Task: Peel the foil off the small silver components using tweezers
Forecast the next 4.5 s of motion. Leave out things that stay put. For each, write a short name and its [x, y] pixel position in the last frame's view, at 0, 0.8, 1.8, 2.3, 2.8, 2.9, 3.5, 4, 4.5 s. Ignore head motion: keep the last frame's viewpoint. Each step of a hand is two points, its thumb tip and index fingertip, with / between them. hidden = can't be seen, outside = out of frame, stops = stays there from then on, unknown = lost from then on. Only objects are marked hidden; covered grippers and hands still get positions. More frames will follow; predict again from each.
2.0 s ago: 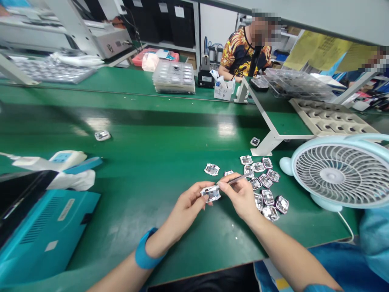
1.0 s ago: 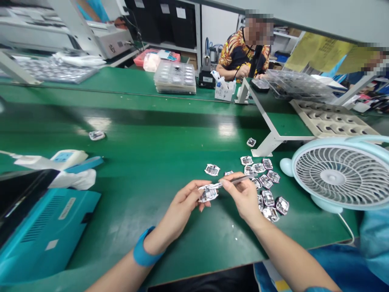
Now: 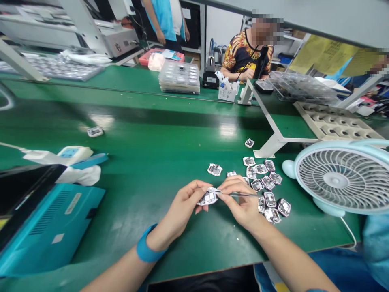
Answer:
metal tweezers: [234, 194] [234, 188] [235, 186] [233, 186] [234, 188] [235, 189] [234, 182] [237, 182] [239, 181]
small silver component: [208, 197] [210, 198] [208, 198] [211, 197] [210, 195] [210, 195] [199, 162] [176, 136] [176, 136]
left hand: [211, 186]/[212, 190] [214, 189]/[214, 194] [213, 189]/[214, 193] [214, 190]/[216, 190] [211, 188]/[213, 190] [211, 188]/[214, 189] [203, 165]/[200, 158] [224, 143]/[217, 135] [230, 148]/[229, 141]
right hand: [220, 194]/[221, 196] [222, 189]/[221, 190] [223, 188]/[223, 189] [223, 186]/[224, 186] [222, 189]/[222, 189] [221, 190]/[222, 189] [226, 180]/[227, 180] [226, 182]/[226, 181] [230, 180]/[230, 179]

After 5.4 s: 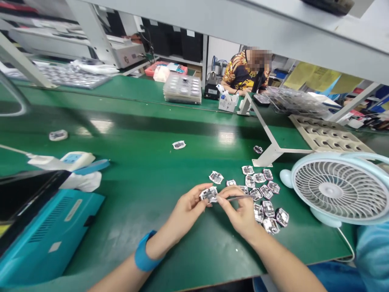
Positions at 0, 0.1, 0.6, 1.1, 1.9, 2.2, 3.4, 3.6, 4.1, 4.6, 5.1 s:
metal tweezers: [233, 198] [233, 199] [233, 202] [231, 194] [235, 191] stops
right hand: [219, 198]/[219, 201] [221, 199]/[221, 200] [218, 203]/[218, 203] [222, 196]/[222, 196] [225, 191]/[226, 191] [225, 191]/[225, 191] [225, 189]/[226, 190] [224, 190]/[225, 191] [225, 189]/[226, 190] [224, 189]/[225, 191] [222, 192]/[222, 194]

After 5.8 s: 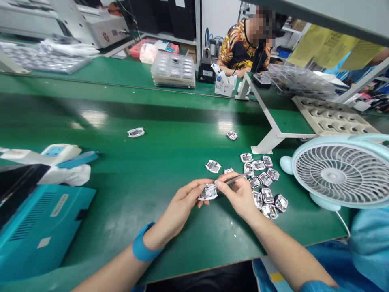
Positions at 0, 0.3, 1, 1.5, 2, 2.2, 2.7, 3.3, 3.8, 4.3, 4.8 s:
metal tweezers: [231, 180] [230, 179] [230, 178] [230, 179] [231, 179] [231, 179] [233, 183] [234, 182] [232, 182] [233, 194] [231, 184]
left hand: [207, 184]/[214, 184] [208, 187]/[214, 183] [210, 192]/[216, 185] [209, 195]/[215, 186] [207, 193]/[215, 186] [207, 192]/[215, 187] [206, 186]/[211, 182] [206, 182]/[210, 185] [208, 183]/[211, 187] stops
right hand: [216, 181]/[218, 183] [219, 179]/[219, 181] [219, 179]/[220, 181] [218, 180]/[219, 182] [218, 180]/[219, 183] [217, 180]/[219, 182] [220, 183]/[222, 183] [224, 181]/[224, 182] [218, 184]/[219, 184] [214, 194]/[214, 197] [217, 186]/[219, 187]

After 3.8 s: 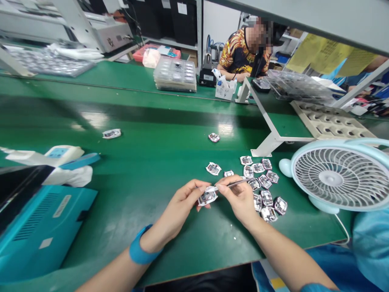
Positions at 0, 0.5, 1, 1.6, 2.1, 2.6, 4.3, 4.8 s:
metal tweezers: [232, 184] [234, 195] [231, 186] [231, 183] [231, 184] [230, 187] hidden [230, 183]
right hand: [219, 186]/[220, 185] [215, 196]/[215, 198] [218, 188]/[220, 188] [218, 186]/[220, 186] [220, 184]/[221, 185] [217, 189]/[218, 189] unknown

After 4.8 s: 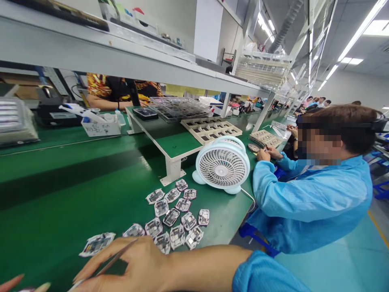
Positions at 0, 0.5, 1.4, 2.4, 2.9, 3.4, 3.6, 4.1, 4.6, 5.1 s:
metal tweezers: [105, 265] [97, 273] [79, 291] [92, 275] [89, 276] [90, 277] [93, 273] [95, 270] stops

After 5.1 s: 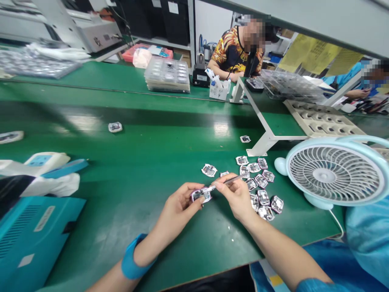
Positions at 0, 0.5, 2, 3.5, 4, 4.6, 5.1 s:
metal tweezers: [225, 182] [226, 184] [225, 183] [226, 185] [223, 187] [227, 198] [224, 192]
small silver component: [201, 195] [202, 195] [204, 196] [202, 196] [200, 200] [196, 201] [197, 202]
left hand: [208, 199]/[204, 190] [206, 193]/[204, 187] [205, 192]/[207, 189] [200, 188]/[204, 188] stops
right hand: [215, 182]/[218, 184] [214, 185]/[216, 186] [214, 184]/[215, 185] [214, 185]/[215, 184] [212, 189]/[213, 188] [210, 199]/[210, 201] [212, 194]/[213, 194]

